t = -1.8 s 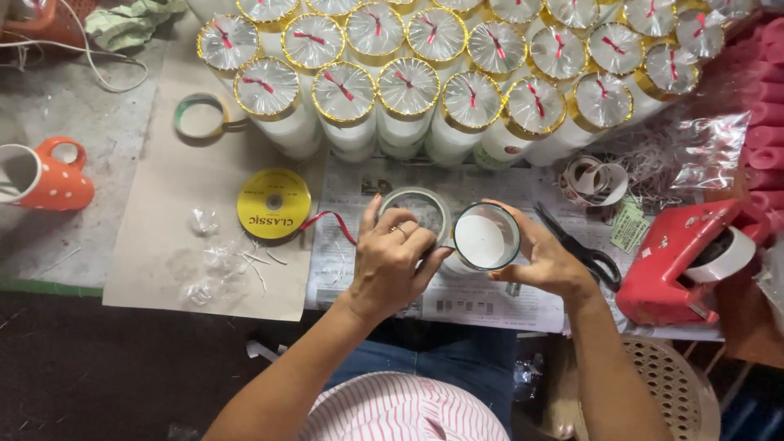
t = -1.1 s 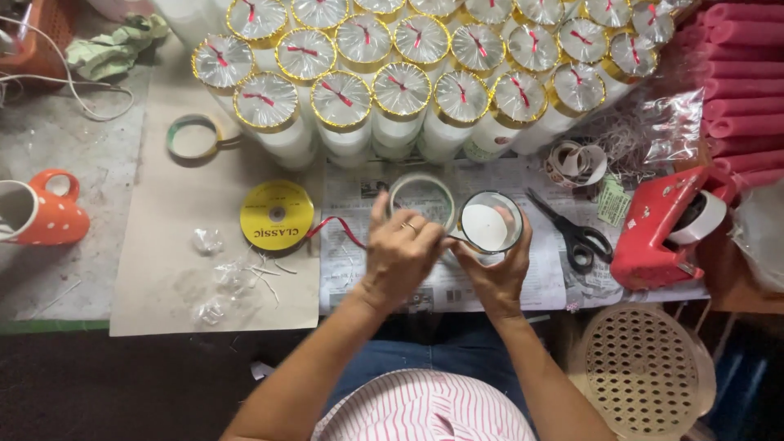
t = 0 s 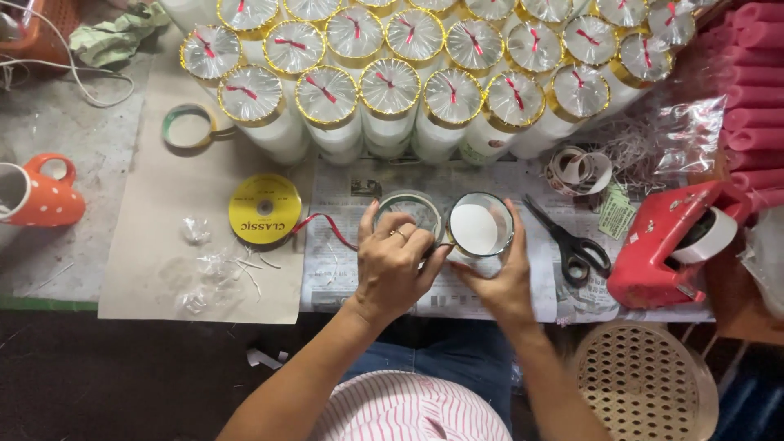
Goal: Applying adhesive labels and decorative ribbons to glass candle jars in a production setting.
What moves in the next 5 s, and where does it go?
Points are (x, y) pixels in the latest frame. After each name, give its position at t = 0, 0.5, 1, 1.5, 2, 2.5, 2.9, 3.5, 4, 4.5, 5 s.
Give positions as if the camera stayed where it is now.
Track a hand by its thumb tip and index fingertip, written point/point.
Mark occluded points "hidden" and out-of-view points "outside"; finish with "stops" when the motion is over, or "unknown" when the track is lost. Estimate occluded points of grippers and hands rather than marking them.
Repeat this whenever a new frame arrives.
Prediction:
open glass jar with white candle: (479, 228) (470, 238) (466, 240) (471, 229) (474, 228) (478, 229) (472, 237) (470, 230) (470, 233) (467, 247) (466, 237)
roll of gold foil tape: (408, 222) (387, 179) (418, 187) (404, 220) (406, 220) (408, 211) (419, 171) (403, 221) (400, 222) (405, 174) (424, 184)
left hand: (447, 247)/(428, 249) (403, 216)/(390, 212) (432, 219)/(419, 210) (438, 241)/(420, 240) (443, 246)/(424, 245) (441, 245)/(420, 244) (432, 207)/(420, 199) (440, 247)/(422, 245) (439, 251)/(421, 253) (420, 208)/(407, 200) (433, 216)/(424, 207)
right hand: (450, 267)/(509, 202) (439, 269)/(490, 206) (457, 282)/(474, 196) (480, 278)/(483, 187) (456, 263)/(491, 199) (434, 245)/(503, 211) (445, 268)/(494, 208) (478, 267)/(468, 197) (434, 251)/(509, 215) (439, 283)/(479, 215) (467, 277)/(476, 199)

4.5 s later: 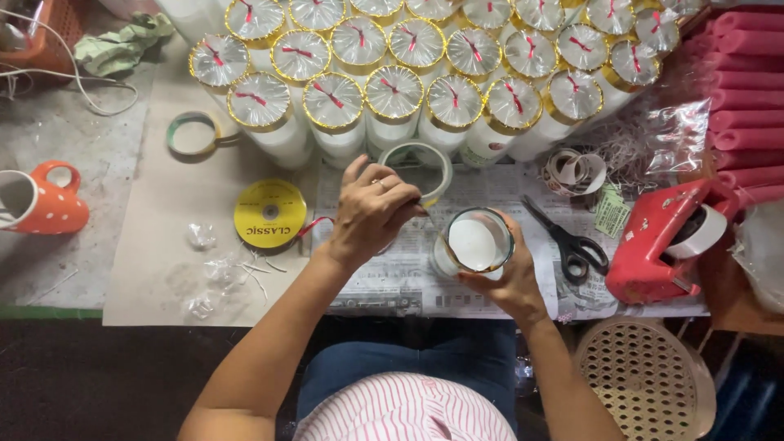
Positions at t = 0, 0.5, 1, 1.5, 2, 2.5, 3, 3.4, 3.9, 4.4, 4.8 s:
roll of gold foil tape: (414, 173) (429, 184) (411, 197) (406, 228) (420, 168) (430, 181) (414, 195) (418, 201) (419, 183) (422, 182) (370, 208)
black scissors: (567, 243) (567, 243) (567, 243) (567, 243) (567, 243) (567, 243) (560, 238) (583, 231) (504, 217) (480, 208) (541, 221)
left hand: (429, 205)/(416, 198) (441, 213)/(433, 204) (439, 230)/(424, 223) (447, 254)/(428, 253) (433, 202)/(421, 194) (442, 211)/(433, 203) (441, 217)/(430, 217) (433, 225)/(424, 222) (417, 210)/(416, 226) (410, 211)/(419, 222) (385, 232)/(388, 212)
right hand: (448, 279)/(485, 212) (474, 272)/(481, 196) (456, 281)/(509, 215) (443, 262)/(489, 206) (450, 271)/(483, 205) (463, 278)/(479, 203) (576, 266)/(580, 245) (605, 267)/(594, 231) (531, 241)/(523, 205) (496, 184)/(506, 190) (554, 242)/(553, 240)

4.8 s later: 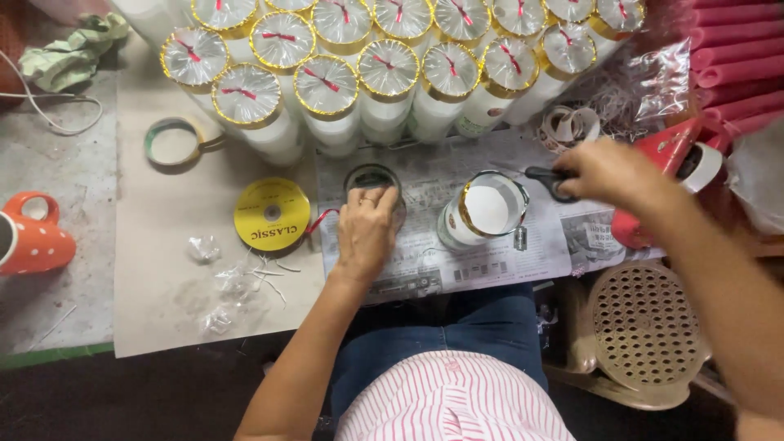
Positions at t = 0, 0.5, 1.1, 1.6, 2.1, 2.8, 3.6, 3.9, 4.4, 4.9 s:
open glass jar with white candle: (484, 211) (485, 207) (483, 175) stops
black scissors: (546, 179) (539, 199) stops
strip of clear adhesive tape: hidden hidden hidden (661, 254) (602, 256) (536, 231) (497, 231) (488, 208) (483, 198) (486, 189)
left hand: (393, 214)/(394, 193) (498, 243)/(467, 170) (498, 221)/(433, 162) (457, 231)/(405, 179) (454, 250)/(447, 224) (527, 254)/(517, 258) (474, 229)/(470, 227) (461, 202)/(455, 203) (463, 189)/(460, 188) (459, 179)/(454, 175)
right hand: (563, 198)/(560, 195) (586, 217)/(593, 201) (683, 199)/(685, 199) (670, 255)/(668, 257) (610, 256)/(603, 258) (558, 225)/(547, 232) (519, 232)/(522, 230) (512, 214)/(517, 213) (508, 196)/(514, 197) (512, 185)/(519, 179)

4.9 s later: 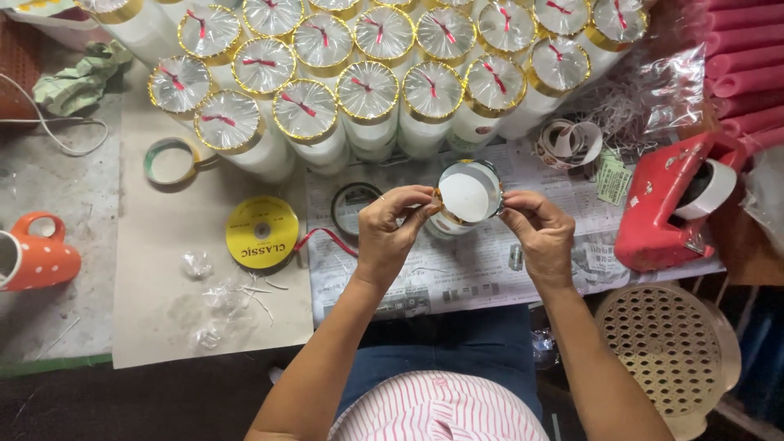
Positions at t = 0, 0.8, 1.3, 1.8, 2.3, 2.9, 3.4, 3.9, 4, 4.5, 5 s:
strip of clear adhesive tape: hidden hidden hidden hidden hidden (596, 267) (530, 258) (465, 254) (473, 253) (475, 259) (467, 234)
left hand: (438, 204)/(432, 200) (459, 220)/(468, 214) (455, 221)/(447, 214) (498, 225)/(475, 200) (439, 228)/(431, 211) (430, 232)/(422, 202) (487, 241)/(426, 169) (457, 265)/(453, 264) (457, 266)/(453, 268) (463, 267)/(460, 268) (436, 231)/(429, 229)
right hand: (500, 208)/(507, 202) (476, 230)/(475, 220) (475, 223)/(480, 214) (709, 231)/(704, 232) (733, 264)/(742, 266) (613, 266)/(614, 265) (541, 259)/(539, 256) (475, 255)/(492, 260) (493, 248)/(490, 249) (503, 274)/(490, 246) (496, 236)/(501, 236)

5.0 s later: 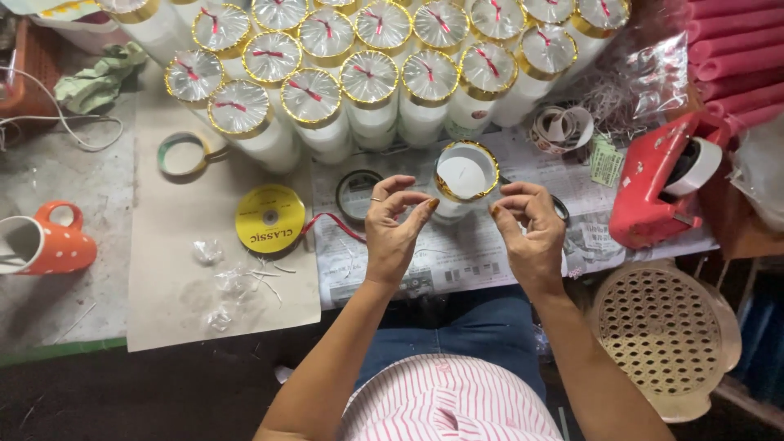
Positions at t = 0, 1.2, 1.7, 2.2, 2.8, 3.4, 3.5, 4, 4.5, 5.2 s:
strip of clear adhesive tape: hidden hidden hidden hidden hidden (592, 249) (595, 250) (517, 228) (473, 222) (463, 219)
left hand: (436, 202)/(430, 201) (442, 197)/(445, 195) (462, 191)/(453, 194) (486, 189)/(482, 187) (483, 188)/(478, 189) (467, 193)/(444, 151) (454, 207)/(427, 153) (488, 215)/(426, 147) (457, 223)/(451, 223) (444, 222)/(442, 222)
right hand: (494, 206)/(497, 206) (481, 206)/(483, 201) (470, 199)/(475, 196) (728, 191)/(722, 175) (690, 192)/(689, 200) (608, 246)/(608, 247) (613, 250)/(612, 252) (528, 218)/(522, 232) (495, 218)/(494, 235) (491, 226)/(489, 230)

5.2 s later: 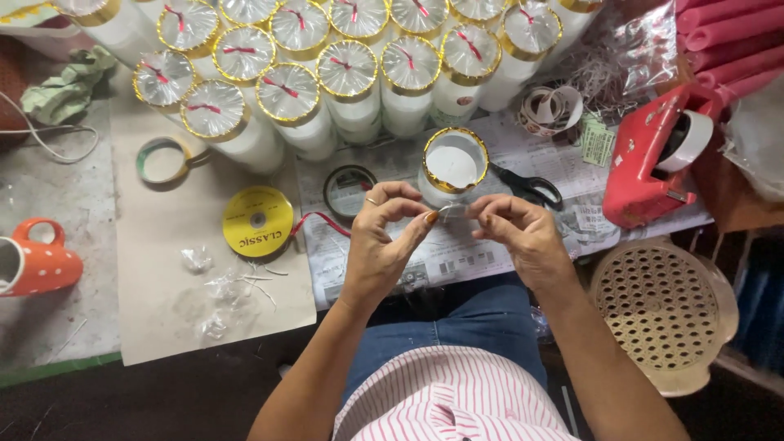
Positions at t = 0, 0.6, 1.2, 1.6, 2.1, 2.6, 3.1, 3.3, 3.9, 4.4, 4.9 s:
strip of clear adhesive tape: (453, 211) (457, 192) (455, 180) (456, 184) (452, 191) hidden hidden hidden hidden hidden hidden
clear cellophane sheet: hidden hidden hidden hidden hidden outside (773, 129) outside (683, 174) (529, 239) (481, 252)
left hand: (433, 216)/(431, 216) (432, 189)/(427, 187) (427, 172)/(422, 169) (441, 192)/(449, 185) (446, 179)/(438, 188) (398, 212)/(403, 193) (395, 230)/(396, 217) (400, 225)/(401, 213) (451, 246)/(457, 232) (480, 296)/(489, 249) (392, 248)/(396, 256)
right hand: (482, 216)/(481, 220) (480, 193)/(486, 192) (485, 178)/(498, 165) (467, 194)/(466, 189) (457, 185)/(463, 184) outside (773, 141)/(770, 135) outside (700, 171)/(676, 173) (557, 216)/(533, 217) (569, 238)/(563, 230)

